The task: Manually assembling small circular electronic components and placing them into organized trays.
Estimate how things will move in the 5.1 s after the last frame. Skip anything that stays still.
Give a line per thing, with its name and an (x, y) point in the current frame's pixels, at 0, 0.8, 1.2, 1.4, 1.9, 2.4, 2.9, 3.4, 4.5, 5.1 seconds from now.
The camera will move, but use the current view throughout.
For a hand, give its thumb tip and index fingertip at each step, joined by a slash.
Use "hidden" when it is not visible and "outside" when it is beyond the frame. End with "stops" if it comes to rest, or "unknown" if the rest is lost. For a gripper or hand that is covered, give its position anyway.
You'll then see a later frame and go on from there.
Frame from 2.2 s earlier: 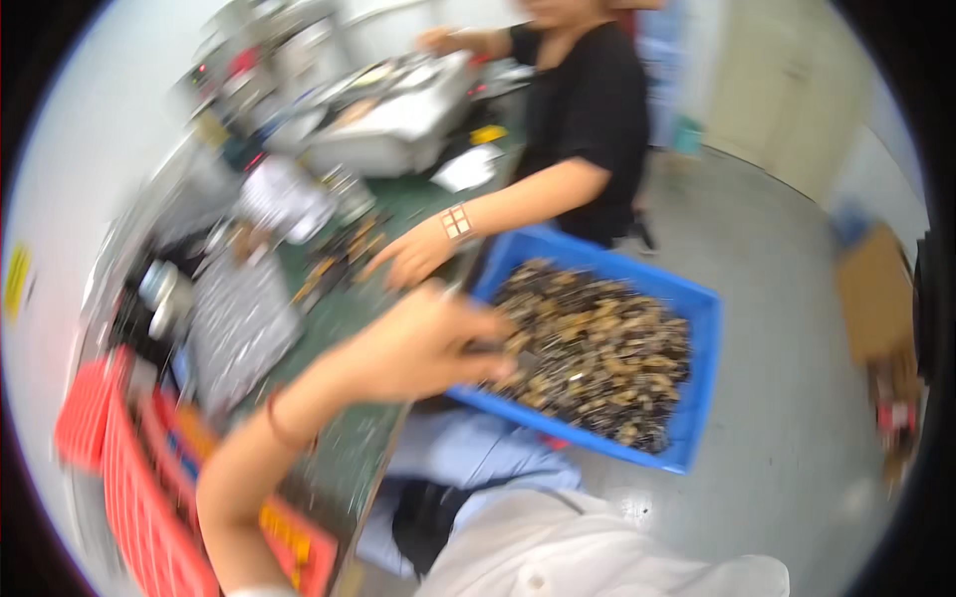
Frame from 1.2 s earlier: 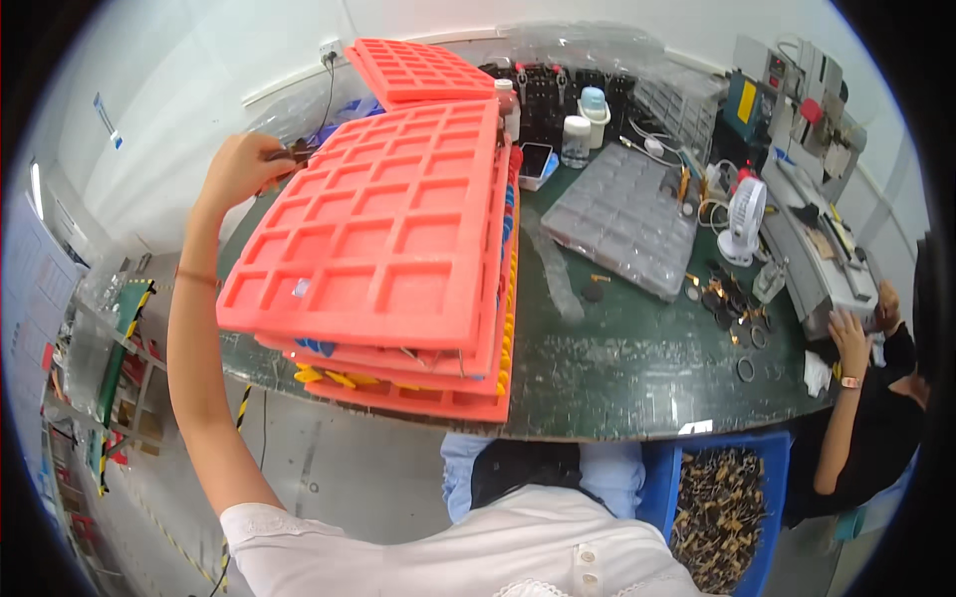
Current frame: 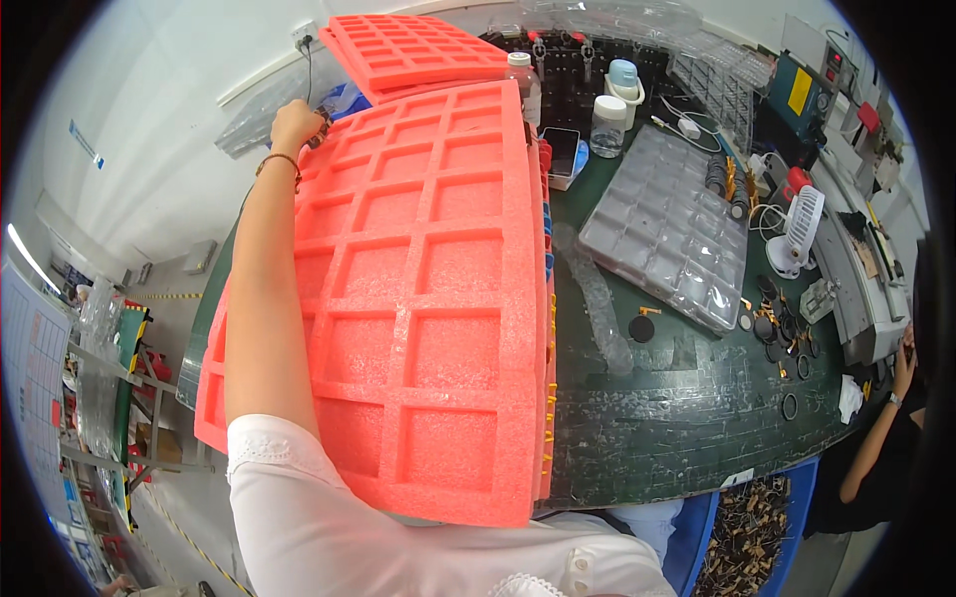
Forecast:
silver metal ring: (789, 406) (789, 406) (789, 406) (789, 406) (755, 420) (766, 411) (769, 414) (771, 422) (766, 428) (759, 423)
black round component with orange ribbon cable: hidden (796, 374) (796, 374) (796, 374) (796, 374) (790, 363) (797, 408) (781, 421) (773, 425) (770, 423)
right hand: (643, 468)/(643, 455) (653, 587)/(656, 571) outside (784, 462)/(802, 444) (766, 434)/(797, 389) (780, 373)/(790, 359) (806, 414)/(803, 404) (789, 432)/(789, 427) (782, 433)/(782, 433) (769, 435)/(772, 450)

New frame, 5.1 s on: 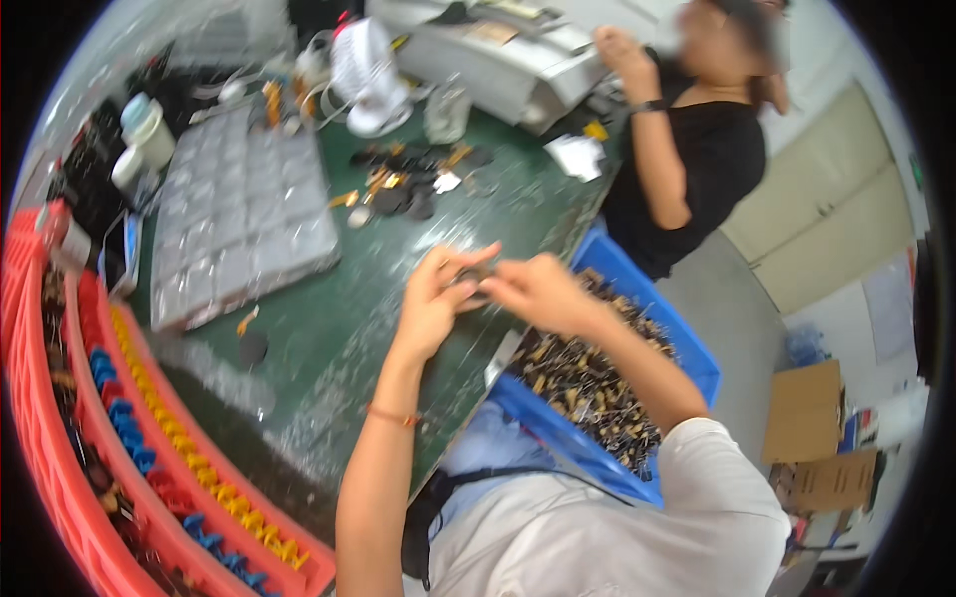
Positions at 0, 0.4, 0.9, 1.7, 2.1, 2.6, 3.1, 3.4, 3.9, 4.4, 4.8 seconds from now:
silver metal ring: (474, 281) (453, 275) (436, 280) hidden hidden (422, 290) (451, 290) (487, 298) (522, 320) (493, 321) (517, 323)
black round component with orange ribbon cable: (474, 279) (445, 266) (439, 261) hidden hidden (425, 272) (425, 278) (442, 282) (482, 301) (484, 298) (491, 303)
clear round protective film: hidden hidden hidden hidden hidden hidden hidden hidden (492, 270) (486, 296) (490, 303)
left hand: (475, 287)/(476, 262) (448, 269)/(441, 250) (437, 264)/(429, 243) (464, 268)/(447, 226) (452, 261)/(446, 231) (432, 268)/(432, 245) (434, 271)/(431, 243) (448, 276)/(452, 249) (469, 273)/(491, 263) (466, 261)/(510, 254) (482, 269)/(519, 269)
right hand: (489, 287)/(513, 291) (457, 281)/(471, 278) (446, 273)/(464, 272) (269, 383)/(255, 381) (272, 388)/(255, 382) (262, 396)/(253, 381) (254, 403)/(239, 382) (255, 403)/(243, 387) (492, 278)/(498, 264) (504, 293)/(507, 286) (518, 297)/(539, 305)

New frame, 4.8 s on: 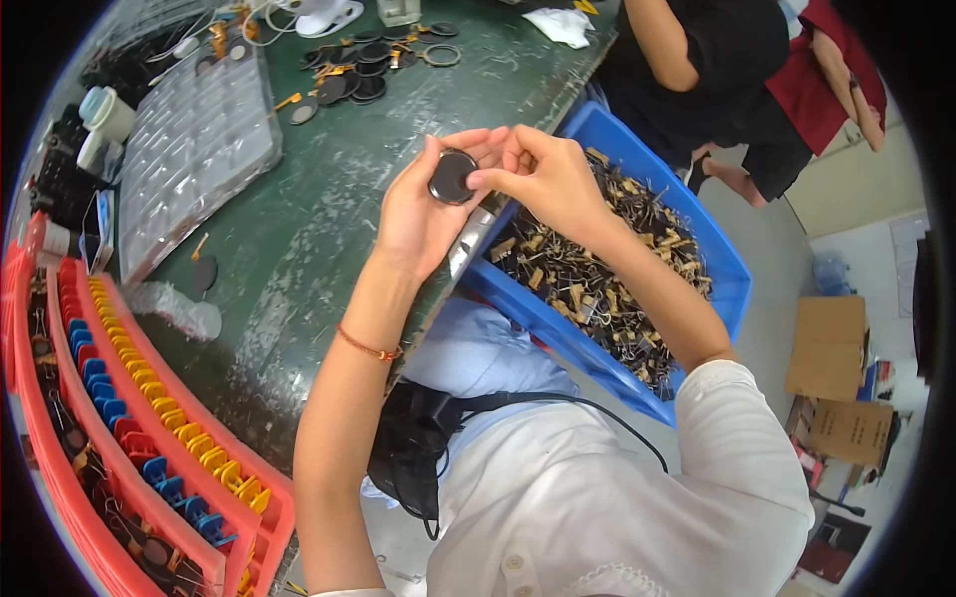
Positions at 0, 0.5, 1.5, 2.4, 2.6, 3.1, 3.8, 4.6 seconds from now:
silver metal ring: (453, 176) (567, 218) (552, 240) (537, 250) (549, 245) (551, 238) (557, 244) (425, 434)
black round component with orange ribbon cable: (453, 176) (567, 218) (552, 240) (537, 250) (549, 245) (551, 238) (557, 244) (425, 434)
black binder clip with tan tape: hidden hidden (601, 241) (557, 268) (567, 268) (543, 266) (546, 277) (465, 386)
black binder clip with tan tape: hidden hidden hidden hidden hidden (604, 286) (605, 239) (455, 373)
left hand: (431, 134)/(484, 133) (558, 250)/(580, 204) (572, 244)/(565, 220) (555, 269)/(555, 249) (562, 268)/(558, 246) (556, 251)/(562, 241) (580, 251)/(581, 249) (467, 444)/(436, 426)
right hand: (489, 168)/(519, 177) (552, 242)/(567, 248) (629, 247)/(620, 222) (599, 304)/(614, 295) (598, 308)/(615, 303) (597, 291)/(607, 294) (627, 226)/(619, 214) (599, 204)/(504, 183)

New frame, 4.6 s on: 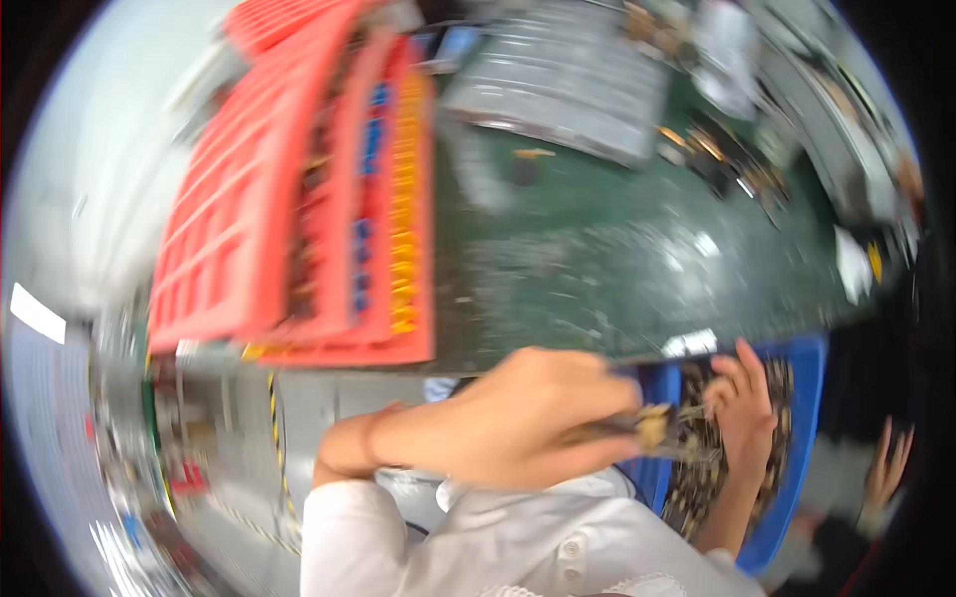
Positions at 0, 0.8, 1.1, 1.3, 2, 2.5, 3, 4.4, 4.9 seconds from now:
silver metal ring: (605, 428) (174, 112) (166, 104) (161, 99) (145, 79) (185, 522) (190, 497) (231, 87) (215, 87)
black round component with orange ribbon cable: (605, 428) (174, 112) (166, 104) (161, 99) (145, 79) (185, 522) (190, 497) (231, 87) (215, 87)
black binder clip with tan tape: (651, 428) (187, 112) (205, 107) (214, 106) (153, 70) (215, 526) (210, 515) (241, 83) (227, 85)
black binder clip with tan tape: (654, 418) (188, 102) (211, 95) (219, 91) (154, 63) (195, 511) (198, 493) (242, 75) (228, 76)
left hand: (618, 455)/(615, 431) (201, 87)/(189, 100) (224, 86)/(211, 96) (232, 86)/(222, 99) (168, 73)/(164, 84) (194, 518)/(184, 487) (199, 496)/(190, 484) (235, 96)/(235, 90) (228, 102)/(227, 95)
right hand: (769, 412)/(738, 340) (668, 255)/(657, 242) (668, 229)/(656, 221) (668, 233)/(655, 229) (694, 284)/(682, 278) (643, 379)/(643, 356) (532, 389)/(528, 384) (523, 313)/(523, 311) (518, 284)/(516, 284)

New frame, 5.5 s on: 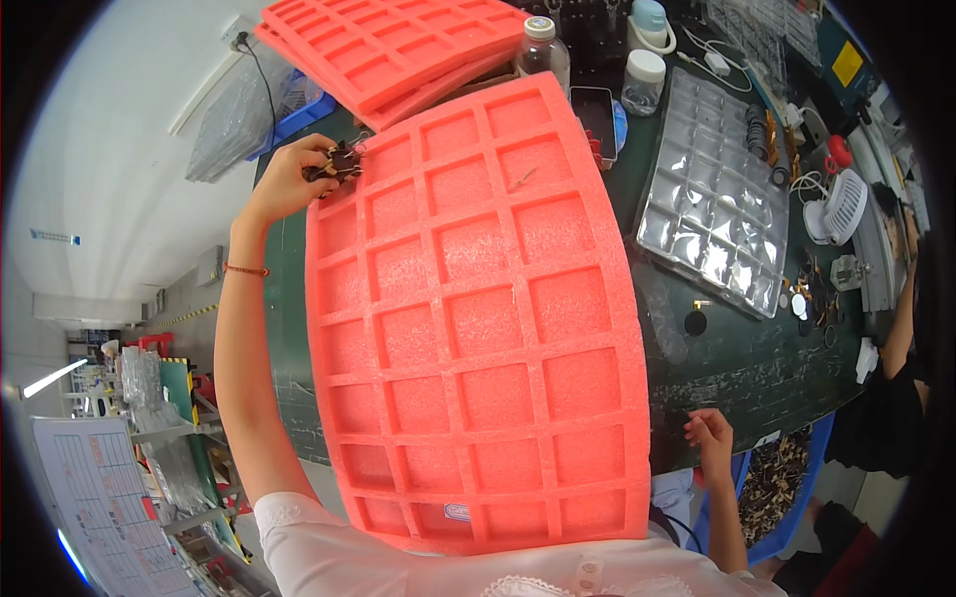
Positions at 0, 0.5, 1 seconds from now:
silver metal ring: (323, 166) (326, 184) (480, 328)
black round component with orange ribbon cable: (323, 166) (326, 184) (480, 328)
black binder clip with tan tape: (344, 169) (340, 190) (479, 332)
black binder clip with tan tape: (344, 154) (345, 168) (495, 312)
left hand: (331, 184)/(331, 174) (290, 194)/(290, 159) (434, 584)/(423, 582)
right hand: (697, 418)/(692, 416) (704, 403)/(698, 401) (733, 493)/(735, 486)

